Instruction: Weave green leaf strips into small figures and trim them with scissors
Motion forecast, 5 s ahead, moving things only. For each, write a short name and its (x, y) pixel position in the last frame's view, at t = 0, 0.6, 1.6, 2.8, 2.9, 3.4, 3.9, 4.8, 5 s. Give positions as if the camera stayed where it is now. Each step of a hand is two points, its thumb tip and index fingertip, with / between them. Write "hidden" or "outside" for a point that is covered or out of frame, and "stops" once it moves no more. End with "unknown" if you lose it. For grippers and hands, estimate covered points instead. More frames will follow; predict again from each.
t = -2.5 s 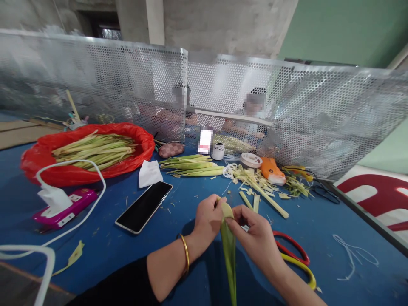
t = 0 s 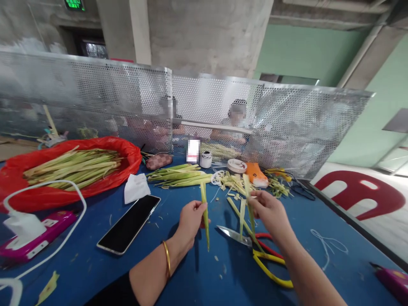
green leaf strip: (205, 214) (225, 234) (219, 238) (219, 250) (220, 248) (214, 240) (270, 212) (275, 198) (276, 196)
green leaf strip: (249, 202) hidden hidden hidden hidden hidden (249, 219) stops
thin leaf offcut: hidden hidden hidden hidden hidden (212, 211) (212, 213) (223, 192) (243, 188)
left hand: (210, 200)/(206, 207) (234, 220)/(229, 226) (233, 228)/(221, 223) (222, 211)/(220, 217) (222, 210)/(220, 216) (216, 208)/(215, 214) (206, 202)/(204, 208) (216, 174)/(214, 175) (230, 165)/(228, 168)
right hand: (249, 197)/(249, 197) (228, 203)/(233, 210) (224, 212)/(232, 218) (221, 211)/(228, 221) (222, 211)/(226, 220) (219, 216)/(222, 222) (276, 207)/(277, 207) unknown

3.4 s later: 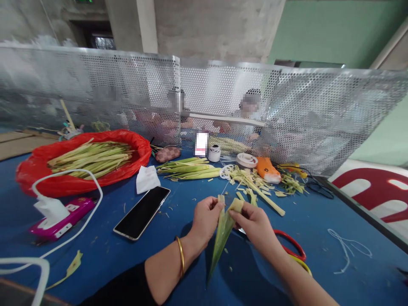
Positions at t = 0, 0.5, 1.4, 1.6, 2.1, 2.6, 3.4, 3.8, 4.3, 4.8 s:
green leaf strip: (223, 234) (287, 209) (291, 194) (291, 192) (258, 203) (233, 228) (239, 264) (237, 264) (235, 258) (230, 260)
thin leaf offcut: (221, 205) (220, 206) (232, 186) (253, 183) hidden hidden hidden hidden hidden hidden
left hand: (225, 202)/(225, 207) (215, 195)/(213, 201) (225, 167)/(223, 169) (240, 159)/(238, 162) (250, 184)/(246, 184) (247, 213)/(244, 218) (243, 210)/(242, 217) (242, 208)/(243, 218) (242, 207)/(243, 217) (239, 208)/(241, 218)
right hand: (228, 210)/(232, 216) (295, 204)/(295, 204) unknown

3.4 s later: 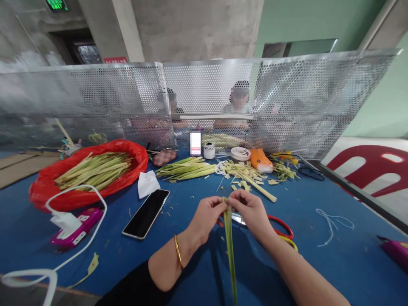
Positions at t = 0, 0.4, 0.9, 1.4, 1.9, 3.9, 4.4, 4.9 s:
white tissue: (148, 184) (148, 184) (148, 184) (148, 184) (148, 184) hidden hidden (177, 159)
green leaf strip: (230, 248) (228, 249) (226, 244) (222, 247) (225, 243) (185, 204) (193, 205) (188, 196)
left hand: (232, 203)/(232, 209) (231, 202)/(232, 210) (230, 201)/(233, 208) (228, 202)/(231, 210) (228, 198)/(229, 206) (158, 166)/(165, 169) (166, 167)/(173, 169) (174, 169)/(178, 169)

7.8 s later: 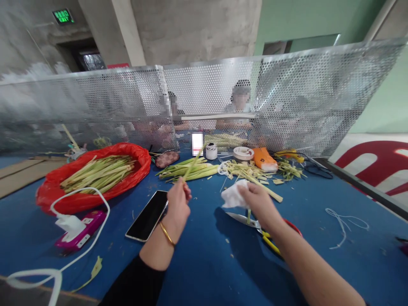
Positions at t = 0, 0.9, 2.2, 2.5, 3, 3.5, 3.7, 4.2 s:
white tissue: (234, 196) (226, 197) (249, 199) (248, 200) (242, 219) (225, 211) (227, 213) (255, 185)
green leaf strip: (193, 163) (241, 172) (210, 193) (211, 186) (208, 184) stops
green leaf strip: (254, 207) (254, 207) (254, 207) (254, 207) (221, 201) (246, 230) (246, 228) (162, 172)
left hand: (184, 174)/(187, 187) (230, 203)/(231, 221) (211, 194)/(210, 193) (216, 201)/(216, 202) (215, 187)/(210, 198) (220, 198)/(218, 206) (215, 190)/(211, 201) (174, 168)/(177, 181)
right hand: (236, 186)/(236, 194) (230, 186)/(231, 195) (250, 193)/(254, 199) (251, 195)/(253, 200) (233, 207)/(242, 208) (218, 204)/(222, 213) (220, 207)/(225, 216) (248, 184)/(250, 191)

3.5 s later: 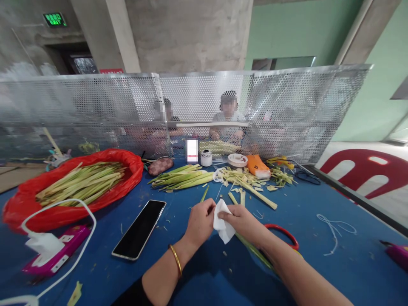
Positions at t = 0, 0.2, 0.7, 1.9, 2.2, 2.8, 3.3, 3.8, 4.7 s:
white tissue: (223, 222) (225, 224) (252, 193) (258, 187) (223, 212) (225, 199) (260, 181) (244, 189) (248, 196)
green leaf strip: (245, 242) (246, 240) (158, 181) (230, 176) (196, 199) (222, 208) (209, 193) (200, 212) (200, 212)
pale green leaf strip: (242, 199) (242, 199) (242, 199) (242, 199) (242, 199) (242, 199) (242, 199) (241, 203) (239, 211)
left hand: (218, 208)/(216, 216) (213, 199)/(209, 211) (170, 177)/(173, 190) (186, 180)/(187, 194) (214, 194)/(218, 198) (231, 210)/(228, 229) (210, 208)/(208, 205) (222, 205)/(223, 215) (231, 223)/(235, 233)
right hand: (216, 214)/(220, 223) (218, 218)/(223, 227) (245, 192)/(248, 199) (249, 186)/(252, 196) (219, 208)/(224, 218) (221, 203)/(221, 209) (252, 188)/(257, 193) (237, 198)/(239, 202) (243, 186)/(242, 194)

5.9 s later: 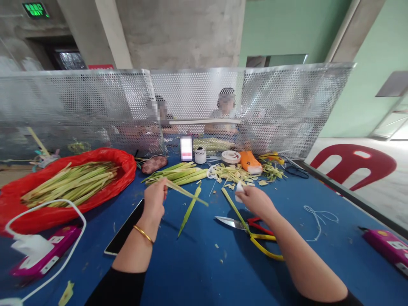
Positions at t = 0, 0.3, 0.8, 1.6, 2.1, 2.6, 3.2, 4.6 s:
white tissue: (240, 191) (232, 197) (226, 216) (214, 207) (224, 207) (230, 200) (224, 208) (241, 186)
pale green leaf strip: (186, 192) (202, 218) (200, 223) (200, 223) (200, 223) (200, 223) (200, 223) hidden
green leaf strip: (237, 212) (237, 212) (215, 225) (233, 245) (193, 197) (207, 239) (201, 234) (202, 195)
left hand: (168, 176)/(168, 187) (196, 192)/(191, 196) (203, 194)/(206, 191) (211, 201)/(211, 209) (179, 179)/(177, 184) (205, 196)/(202, 198) (221, 210)/(218, 221) (199, 204)/(197, 209)
right hand: (235, 195)/(240, 202) (231, 204)/(236, 205) (213, 214)/(218, 217) (209, 205)/(211, 209) (220, 210)/(222, 217) (222, 189)/(222, 205) (215, 198)/(218, 203) (237, 195)/(235, 193)

